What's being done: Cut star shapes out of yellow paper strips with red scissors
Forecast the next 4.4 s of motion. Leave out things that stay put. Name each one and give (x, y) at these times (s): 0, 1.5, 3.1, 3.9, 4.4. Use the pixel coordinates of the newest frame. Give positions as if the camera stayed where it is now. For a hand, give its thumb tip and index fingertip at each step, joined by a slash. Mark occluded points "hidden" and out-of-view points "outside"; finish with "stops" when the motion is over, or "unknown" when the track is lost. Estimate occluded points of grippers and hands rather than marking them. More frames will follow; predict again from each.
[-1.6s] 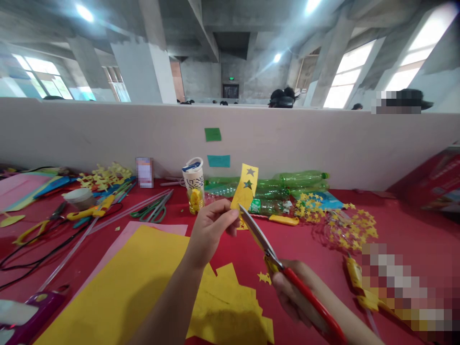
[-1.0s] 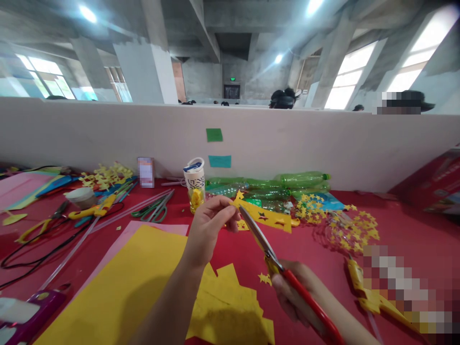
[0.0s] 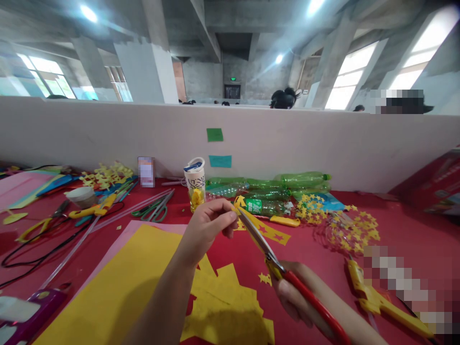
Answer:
red-handled scissors: (276, 264) (277, 265) (278, 266) (304, 229) (310, 225)
yellow paper strip with star cutouts: (262, 226) (256, 226) (263, 206) (275, 250) (286, 245)
small yellow paper star: hidden hidden (239, 209) (258, 238) (265, 250)
left hand: (235, 213)/(237, 222) (231, 215)/(230, 227) (240, 212)/(240, 225) (264, 243)/(262, 252) (264, 250)/(256, 254)
right hand: (275, 281)/(290, 301) (270, 279)/(289, 297) (274, 274)/(283, 298) (282, 242)/(293, 243) (293, 242)/(302, 245)

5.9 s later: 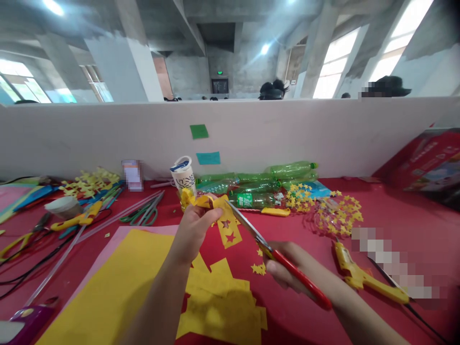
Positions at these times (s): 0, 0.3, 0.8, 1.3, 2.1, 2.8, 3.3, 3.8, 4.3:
right hand: (262, 265)/(278, 276) (262, 266)/(278, 278) (261, 267)/(279, 281) (260, 261)/(279, 285) (258, 261)/(277, 283) (259, 259)/(278, 284) (259, 262)/(279, 284) (254, 267)/(275, 290) (257, 260)/(271, 290)

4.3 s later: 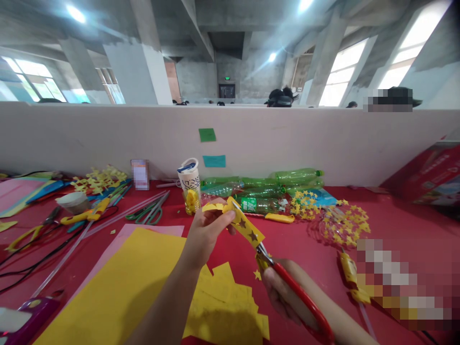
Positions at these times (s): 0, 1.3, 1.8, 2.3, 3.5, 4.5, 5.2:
yellow paper strip with star cutouts: (236, 217) (222, 209) (229, 209) (219, 204) (220, 207) (227, 210) (227, 210)
left hand: (233, 211)/(232, 213) (224, 203)/(228, 209) (247, 219)/(244, 239) (227, 205)/(230, 218) (224, 209)/(222, 224) (235, 212)/(236, 230) (236, 212)/(236, 230)

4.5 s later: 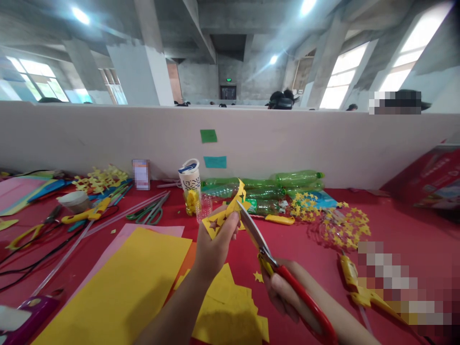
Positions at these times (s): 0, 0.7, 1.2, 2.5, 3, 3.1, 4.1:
yellow paper strip with star cutouts: (228, 211) (228, 211) (225, 209) (220, 199) stops
left hand: (236, 213)/(236, 231) (237, 213)/(237, 231) (233, 209)/(232, 230) (224, 205)/(227, 209) (226, 207)/(227, 215) (226, 207)/(227, 215) (222, 209)/(224, 213)

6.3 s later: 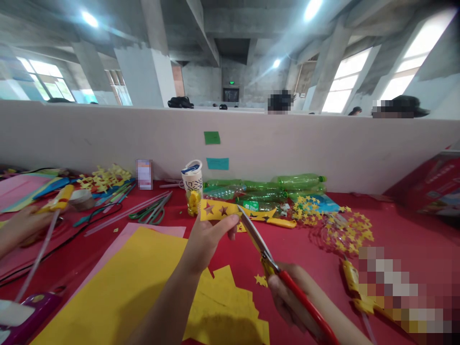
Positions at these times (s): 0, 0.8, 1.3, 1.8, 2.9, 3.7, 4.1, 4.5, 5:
yellow paper strip with star cutouts: (233, 211) (225, 198) (226, 198) (236, 195) (238, 204) (238, 199) (235, 198) (237, 198) (245, 203)
left hand: (236, 213)/(233, 236) (227, 209)/(229, 217) (227, 211)/(229, 219) (231, 210)/(231, 219) (225, 217)/(221, 228) (235, 215)/(233, 230) (236, 214)/(237, 228) (235, 215)/(237, 226) (228, 212)/(231, 222)
right hand: (266, 271)/(277, 296) (265, 274)/(278, 298) (265, 275)/(280, 301) (266, 274)/(280, 298) (266, 283)/(285, 301) (266, 281)/(280, 300) (268, 275)/(277, 298) (268, 275)/(278, 297) (270, 277)/(282, 299)

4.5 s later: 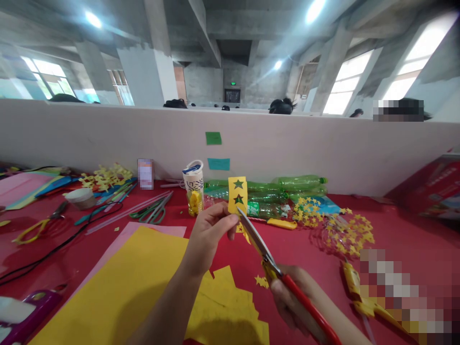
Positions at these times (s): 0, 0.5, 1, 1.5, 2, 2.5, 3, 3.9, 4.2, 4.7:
yellow paper strip with star cutouts: (238, 198) (247, 203) (247, 206) (249, 216) (250, 218) (248, 222) (247, 224) (250, 212) (244, 209) (248, 207)
left hand: (236, 215)/(238, 227) (229, 212)/(232, 222) (229, 215)/(230, 226) (231, 213)/(232, 226) (233, 215)/(235, 226) (231, 216)/(230, 229) (230, 219)/(227, 231) (230, 215)/(226, 224) stops
right hand: (269, 276)/(278, 298) (271, 277)/(282, 300) (267, 277)/(282, 301) (271, 280)/(287, 303) (274, 283)/(286, 304) (270, 279)/(286, 301) (268, 280)/(284, 302) (274, 281)/(287, 299) (269, 284)/(284, 308) (271, 286)/(283, 306)

